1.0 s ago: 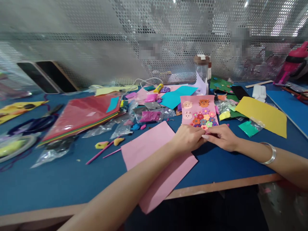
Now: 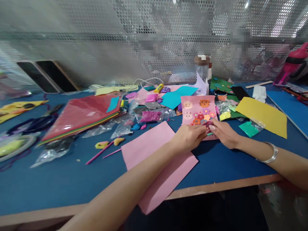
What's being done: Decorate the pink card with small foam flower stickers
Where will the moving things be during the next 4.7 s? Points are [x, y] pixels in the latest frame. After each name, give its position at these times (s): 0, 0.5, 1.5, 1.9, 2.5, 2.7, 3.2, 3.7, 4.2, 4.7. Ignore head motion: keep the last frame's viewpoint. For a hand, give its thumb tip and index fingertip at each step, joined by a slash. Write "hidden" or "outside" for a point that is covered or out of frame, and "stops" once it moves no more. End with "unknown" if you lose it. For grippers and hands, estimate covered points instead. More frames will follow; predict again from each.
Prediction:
left hand: [206, 132]/[203, 136] [209, 135]/[205, 139] [205, 126]/[211, 120] [205, 129]/[209, 124] [207, 129]/[208, 131] [205, 126]/[205, 127] [208, 128]/[209, 121] [208, 128]/[206, 130] [200, 119]/[200, 118] [207, 132]/[208, 121]
right hand: [209, 126]/[211, 131] [206, 131]/[213, 141] [210, 118]/[208, 127] [204, 130]/[205, 137] [207, 123]/[212, 132] [211, 119]/[214, 129] [209, 122]/[209, 135] [207, 123]/[213, 135] [213, 120]/[217, 131] [206, 133]/[210, 137]

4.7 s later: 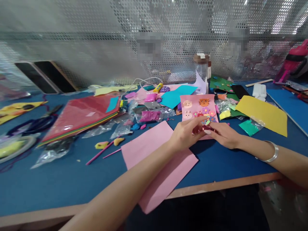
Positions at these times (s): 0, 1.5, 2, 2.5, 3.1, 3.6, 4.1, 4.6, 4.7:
small foam flower sticker: [207, 123] [208, 125] [208, 117] [208, 121] [208, 123] [208, 117] [208, 121] stops
left hand: [207, 131]/[208, 121] [205, 128]/[209, 126] [200, 121]/[203, 119] [205, 128]/[208, 119] [204, 127]/[206, 125] [197, 118]/[198, 117] [204, 127]/[206, 122] [203, 125]/[205, 124] [201, 124]/[204, 124]
right hand: [205, 132]/[210, 136] [206, 127]/[211, 137] [211, 118]/[211, 123] [207, 123]/[210, 134] [206, 122]/[210, 133] [210, 117]/[213, 124] [208, 122]/[211, 133] [207, 122]/[211, 131] [208, 120]/[211, 129]

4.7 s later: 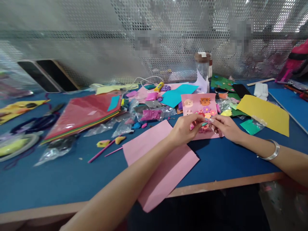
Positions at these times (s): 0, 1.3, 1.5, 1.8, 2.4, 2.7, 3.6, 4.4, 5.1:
left hand: [203, 123]/[205, 123] [206, 126]/[205, 126] [204, 124]/[204, 123] [203, 122]/[203, 120] [207, 128]/[210, 125] [207, 128]/[208, 126] [203, 123]/[200, 121] [206, 125]/[207, 124] [196, 116]/[193, 114]
right hand: [209, 120]/[212, 128] [209, 119]/[212, 126] [210, 118]/[212, 125] [209, 120]/[212, 128] [208, 125]/[213, 135] [207, 123]/[216, 133] [210, 118]/[213, 128] [207, 122]/[213, 131] [209, 123]/[210, 128]

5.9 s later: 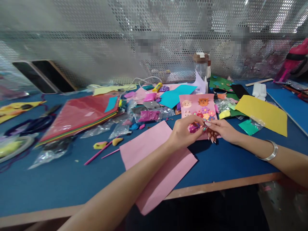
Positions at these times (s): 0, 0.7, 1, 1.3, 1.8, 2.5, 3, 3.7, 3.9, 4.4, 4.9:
left hand: [204, 128]/[203, 126] [202, 127]/[201, 125] [197, 119]/[194, 116] [203, 128]/[205, 122] [204, 128]/[203, 126] [205, 130]/[207, 129] [203, 130]/[207, 126] [204, 130]/[208, 129] [206, 131]/[210, 131] [203, 130]/[206, 125] [202, 129]/[201, 119]
right hand: [204, 124]/[207, 132] [207, 122]/[210, 129] [209, 118]/[211, 126] [204, 125]/[206, 132] [205, 125]/[209, 133] [208, 121]/[212, 132] [205, 125]/[211, 135] [209, 117]/[211, 125] [207, 121]/[210, 131] [207, 121]/[212, 134] [206, 123]/[210, 131]

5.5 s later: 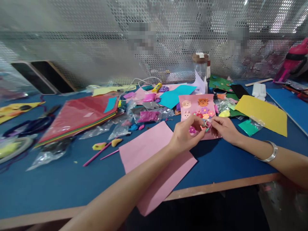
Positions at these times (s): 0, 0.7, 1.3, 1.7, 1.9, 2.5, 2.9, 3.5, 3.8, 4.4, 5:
small foam flower sticker: [208, 123] [205, 124] [208, 128] [204, 122] [207, 123] [205, 121] [207, 122] [205, 124] [205, 122] [203, 124] [201, 118]
left hand: [204, 129]/[202, 127] [201, 130]/[203, 128] [202, 132]/[206, 130] [203, 128]/[204, 120] [204, 129]/[207, 123] [201, 126]/[202, 124] [204, 129]/[206, 124] [201, 129]/[204, 126] [202, 128]/[202, 126] [203, 127]/[201, 120] [197, 123]/[198, 115]
right hand: [207, 121]/[211, 131] [205, 125]/[210, 134] [214, 111]/[215, 118] [205, 125]/[206, 131] [206, 124]/[208, 131] [211, 115]/[213, 123] [208, 119]/[209, 127] [206, 124]/[209, 132] [206, 123]/[210, 130] [205, 126]/[206, 130] [212, 116]/[213, 126]

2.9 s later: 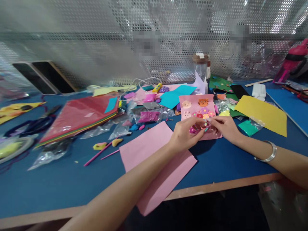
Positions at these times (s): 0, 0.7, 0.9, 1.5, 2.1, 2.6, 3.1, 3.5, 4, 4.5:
small foam flower sticker: [207, 122] [205, 124] [205, 122] [204, 124] [201, 118] [205, 124] [207, 124] [208, 124] [206, 126] [206, 130]
left hand: [204, 129]/[206, 124] [202, 129]/[204, 126] [202, 128]/[202, 126] [203, 127]/[201, 120] [198, 123]/[199, 115] [204, 129]/[206, 125] [206, 130]/[211, 124] [206, 129]/[209, 126] [206, 130]/[204, 129] [207, 134]/[201, 136]
right hand: [208, 119]/[209, 127] [206, 125]/[209, 132] [206, 123]/[210, 130] [205, 126]/[206, 130] [212, 116]/[213, 126] [206, 126]/[209, 135] [206, 125]/[211, 134] [208, 122]/[208, 135] [206, 126]/[209, 136] [204, 130]/[206, 138]

